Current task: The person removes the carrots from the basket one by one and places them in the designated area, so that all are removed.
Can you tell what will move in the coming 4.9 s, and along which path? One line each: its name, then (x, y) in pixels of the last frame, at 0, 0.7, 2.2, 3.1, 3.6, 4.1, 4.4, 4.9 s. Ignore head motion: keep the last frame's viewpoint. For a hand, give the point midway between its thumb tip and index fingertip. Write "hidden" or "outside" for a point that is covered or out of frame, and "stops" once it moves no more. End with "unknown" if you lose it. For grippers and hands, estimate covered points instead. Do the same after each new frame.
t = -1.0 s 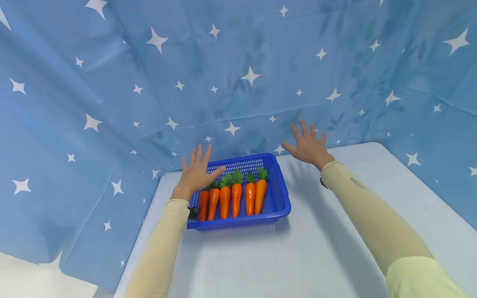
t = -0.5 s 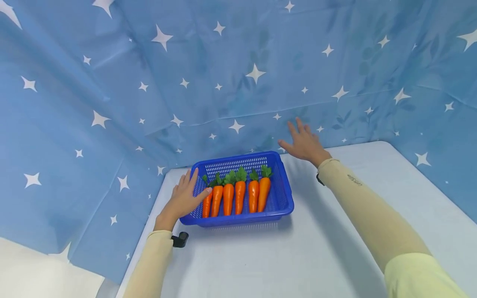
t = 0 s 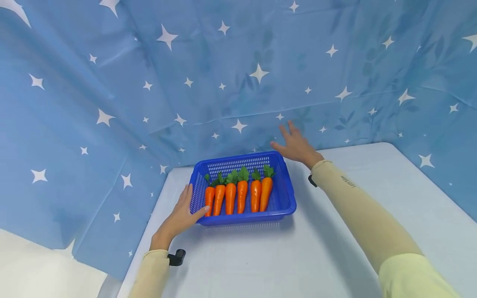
light orange toy carrot: (266, 191) (266, 191) (267, 194) (265, 191) (263, 186) (265, 174) (268, 166) (289, 160)
right hand: (281, 134) (263, 145) (260, 177) (263, 183) (260, 176) (261, 164) (265, 156) (286, 150)

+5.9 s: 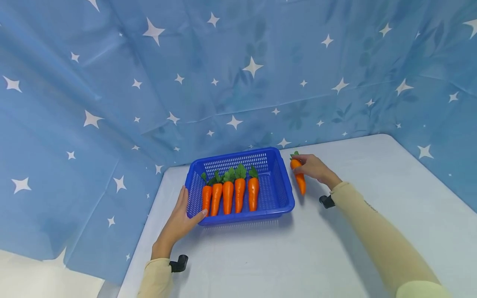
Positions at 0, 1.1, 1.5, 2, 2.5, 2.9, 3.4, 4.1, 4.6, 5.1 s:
right hand: (297, 164) (296, 168) (297, 152) (287, 139) (270, 138) (254, 145) (250, 155) (250, 172) (250, 179) (252, 181)

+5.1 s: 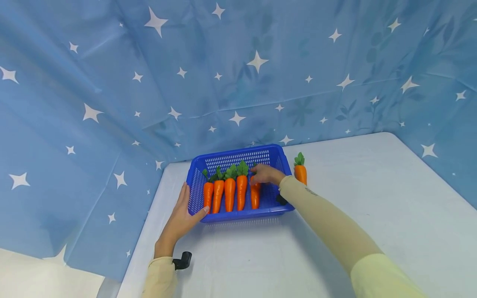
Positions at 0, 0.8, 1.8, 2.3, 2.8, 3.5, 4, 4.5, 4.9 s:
orange toy carrot: (255, 191) (257, 190) (255, 181) (262, 174) (275, 168) (299, 167) (315, 173) (317, 181) (316, 182)
right hand: (254, 179) (258, 184) (254, 167) (260, 159) (273, 154) (300, 153) (313, 160) (315, 167) (315, 169)

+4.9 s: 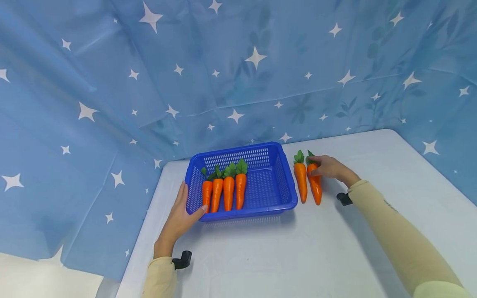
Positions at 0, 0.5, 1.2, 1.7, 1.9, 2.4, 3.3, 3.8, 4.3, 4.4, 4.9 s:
right hand: (315, 166) (313, 166) (313, 151) (307, 136) (299, 131) (281, 126) (256, 136) (243, 149) (240, 165) (240, 168) (239, 176)

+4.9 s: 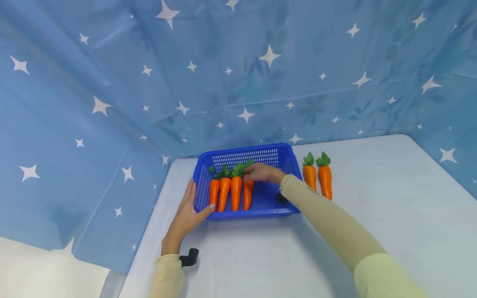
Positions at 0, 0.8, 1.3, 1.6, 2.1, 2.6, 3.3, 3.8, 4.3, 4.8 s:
orange toy carrot: (248, 190) (247, 190) (255, 191) (257, 189) (254, 182) (260, 175) (282, 169) (304, 165) (326, 170) (342, 177)
right hand: (248, 176) (248, 181) (254, 180) (255, 179) (252, 171) (258, 163) (281, 155) (304, 152) (325, 156) (342, 163)

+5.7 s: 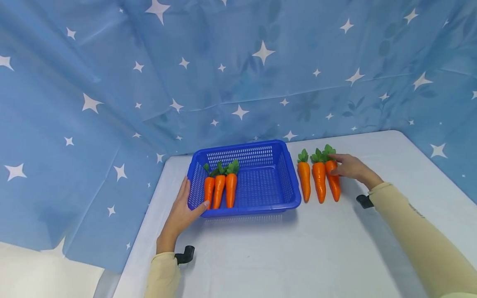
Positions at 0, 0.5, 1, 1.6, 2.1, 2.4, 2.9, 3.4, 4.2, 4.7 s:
orange toy carrot: (333, 179) (332, 178) (327, 153) stops
right hand: (335, 165) (334, 163) (331, 142) (310, 128) (282, 125) (265, 130) (240, 149) (230, 167) (228, 178) (228, 179)

